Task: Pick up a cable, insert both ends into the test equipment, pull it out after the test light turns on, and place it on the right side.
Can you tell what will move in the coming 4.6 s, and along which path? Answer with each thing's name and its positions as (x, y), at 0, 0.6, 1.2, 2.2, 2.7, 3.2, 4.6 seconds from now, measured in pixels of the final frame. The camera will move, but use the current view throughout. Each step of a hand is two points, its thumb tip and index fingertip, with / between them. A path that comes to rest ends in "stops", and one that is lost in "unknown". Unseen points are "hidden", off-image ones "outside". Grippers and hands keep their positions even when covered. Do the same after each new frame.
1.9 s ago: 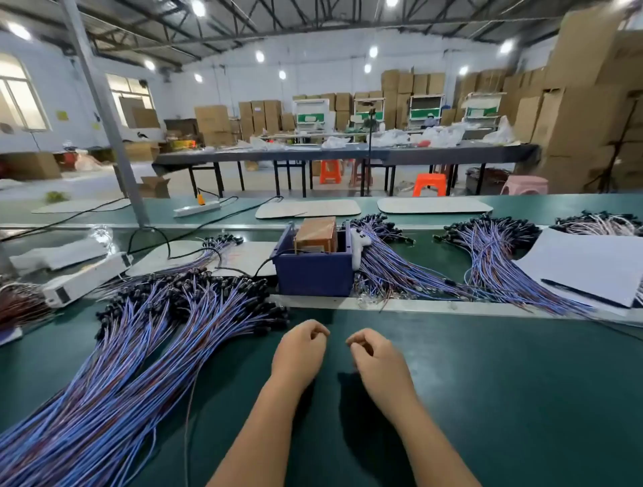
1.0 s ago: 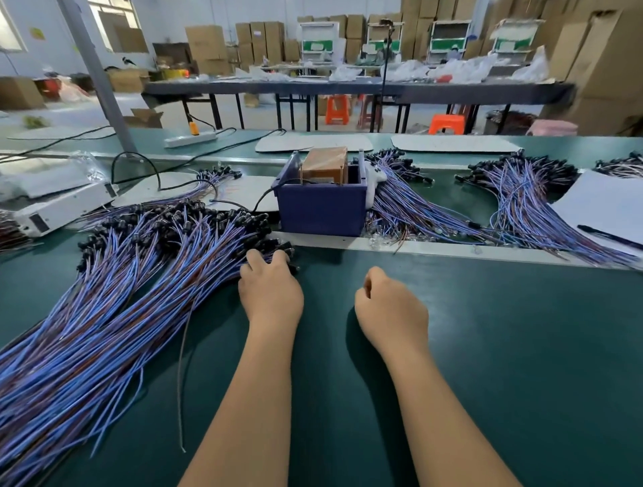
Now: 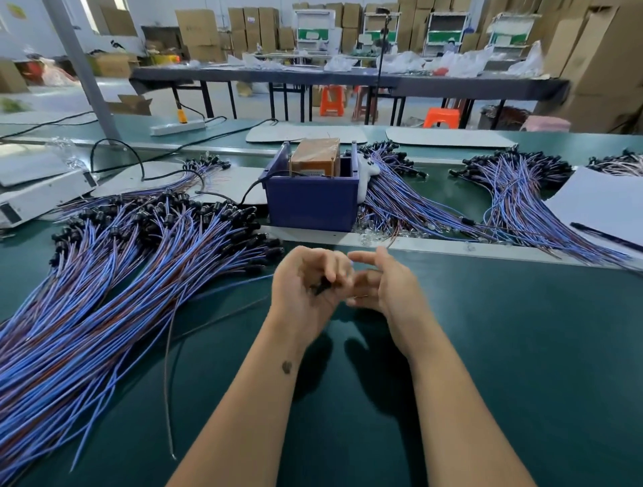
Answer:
blue and brown cable with black bulb socket: (236, 285) (370, 260) (352, 267) (286, 303) (283, 304) (282, 305) (279, 311)
left hand: (330, 258)/(329, 280) (303, 262)/(318, 280) (305, 257)/(324, 256) (282, 247)/(297, 254) (274, 248)/(293, 250) (276, 252)/(293, 253) (267, 267)/(284, 263)
right hand: (376, 246)/(345, 259) (378, 263)/(369, 248) (355, 268)/(348, 260) (405, 262)/(399, 264) (370, 249)/(363, 252) (363, 249)/(357, 253) (347, 272)/(341, 276)

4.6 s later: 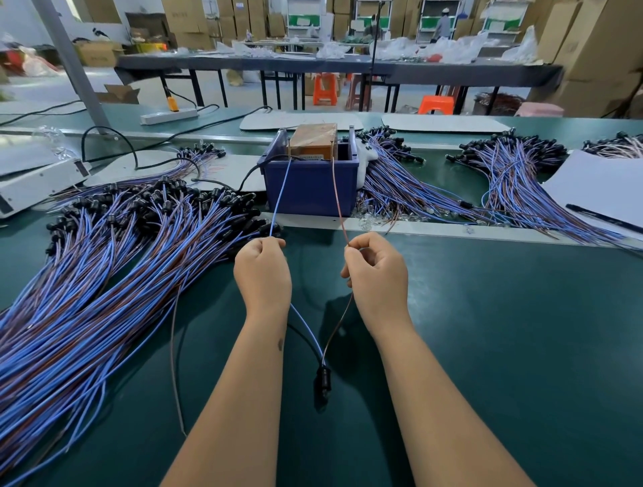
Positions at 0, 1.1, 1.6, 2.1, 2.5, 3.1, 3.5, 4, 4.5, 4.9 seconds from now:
blue and brown cable with black bulb socket: (285, 291) (299, 283) (326, 256) (375, 255) (442, 310) (620, 347) (586, 324) stops
left hand: (269, 251)/(286, 247) (289, 233)/(306, 232) (309, 226)/(313, 233) (357, 252)/(364, 252) (397, 308)/(431, 295) (400, 295)/(420, 295) (392, 289)/(414, 291) (263, 266)/(256, 239) (253, 255)/(252, 245) (312, 227)/(330, 229)
right hand: (350, 254)/(345, 258) (344, 255)/(341, 262) (324, 253)/(325, 264) (425, 236)/(413, 227) (456, 239)/(458, 225) (527, 285)/(509, 274) (464, 261)/(457, 241) (329, 266)/(319, 260) (324, 268)/(313, 270) (350, 232)/(324, 243)

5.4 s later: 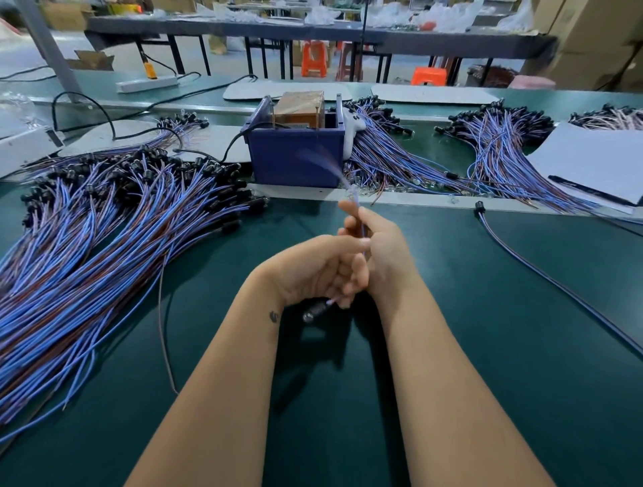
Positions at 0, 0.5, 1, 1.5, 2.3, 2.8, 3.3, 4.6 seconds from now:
blue and brown cable with black bulb socket: (360, 216) (339, 233) (370, 242) (333, 241) (339, 239) (342, 241) (344, 241) (335, 242)
left hand: (375, 249)/(365, 289) (320, 215)/(338, 210) (319, 228)/(335, 211) (324, 220)/(338, 211) (291, 206)/(306, 213) (275, 215)/(290, 207) (271, 215)/(284, 207) (302, 212)/(309, 206)
right hand: (357, 207)/(340, 206) (335, 216)/(318, 214) (347, 218)/(333, 220) (332, 218)/(319, 217) (343, 210)/(335, 214) (349, 215)/(340, 212) (351, 213)/(342, 212) (332, 216)/(323, 213)

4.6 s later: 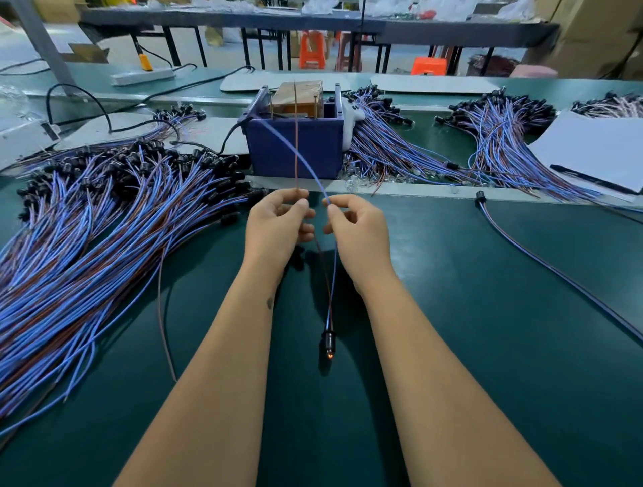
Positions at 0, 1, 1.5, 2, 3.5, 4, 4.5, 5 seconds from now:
blue and brown cable with black bulb socket: (335, 231) (370, 229) (392, 257) (522, 241) (560, 267) stops
left hand: (301, 202)/(308, 196) (359, 244)/(369, 230) (340, 243)/(368, 236) (347, 238)/(367, 237) (269, 210)/(275, 196) (249, 226)/(238, 203) (229, 236)/(229, 213) (240, 218)/(234, 200)
right hand: (331, 206)/(322, 203) (390, 190)/(382, 178) (391, 228)/(379, 208) (489, 236)/(491, 226) (311, 217)/(315, 202) (322, 226)/(310, 225) (322, 226)/(309, 228) (331, 220)/(315, 221)

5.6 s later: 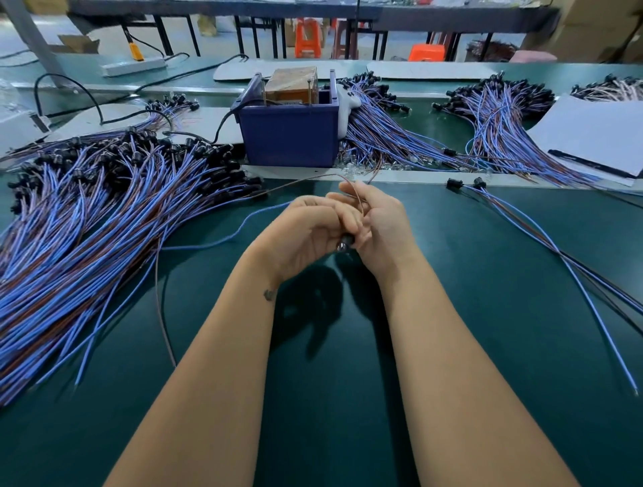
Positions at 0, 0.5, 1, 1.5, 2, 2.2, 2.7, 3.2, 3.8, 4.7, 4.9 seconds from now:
blue and brown cable with black bulb socket: (276, 207) (322, 198) (303, 224) (311, 219) (275, 234) (273, 233) (270, 231) stops
left hand: (345, 232)/(356, 235) (289, 188)/(307, 191) (310, 200)/(320, 208) (324, 197)/(341, 213) (271, 200)/(287, 194) (274, 195)/(295, 190) (264, 187)/(281, 185) stops
right hand: (352, 183)/(340, 189) (331, 202)/(329, 200) (323, 197)/(323, 204) (333, 189)/(330, 192) (342, 182)/(330, 176) (346, 194)/(332, 172) (358, 191)/(354, 168) (350, 192)/(350, 165) (344, 190)/(344, 164) stops

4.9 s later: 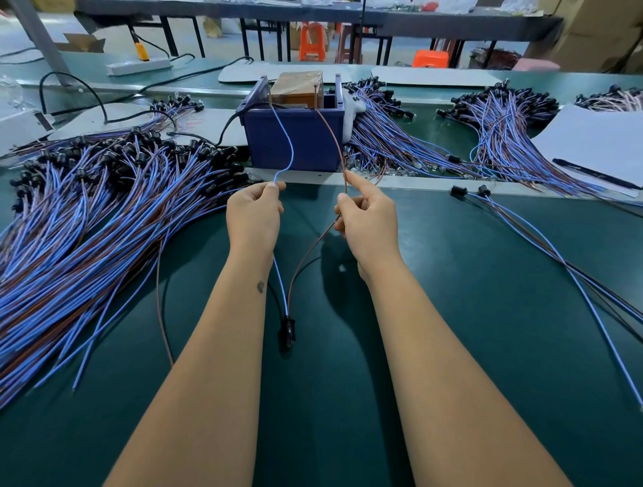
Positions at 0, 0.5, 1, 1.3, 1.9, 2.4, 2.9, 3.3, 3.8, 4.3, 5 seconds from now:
blue and brown cable with black bulb socket: (272, 233) (275, 230) (265, 230) (268, 232) (304, 237) (315, 226) (310, 192) (388, 229) (476, 277) (559, 273) (559, 273)
left hand: (269, 187)/(286, 184) (269, 186)/(287, 184) (255, 183)/(274, 181) (263, 184)/(281, 183) (314, 186)/(320, 199) (313, 185)/(319, 192) (278, 177)/(269, 177) (364, 255)/(381, 245) (357, 246)/(390, 235) (365, 242)/(388, 232) (279, 218)/(263, 194)
right hand: (345, 196)/(345, 168) (344, 196)/(343, 168) (343, 196)/(341, 167) (342, 198)/(336, 170) (317, 205)/(318, 191) (303, 221)/(310, 228) (312, 225)/(314, 229) (414, 196)/(405, 185) (461, 224)/(436, 222) (447, 222)/(454, 217) (348, 217)/(335, 207)

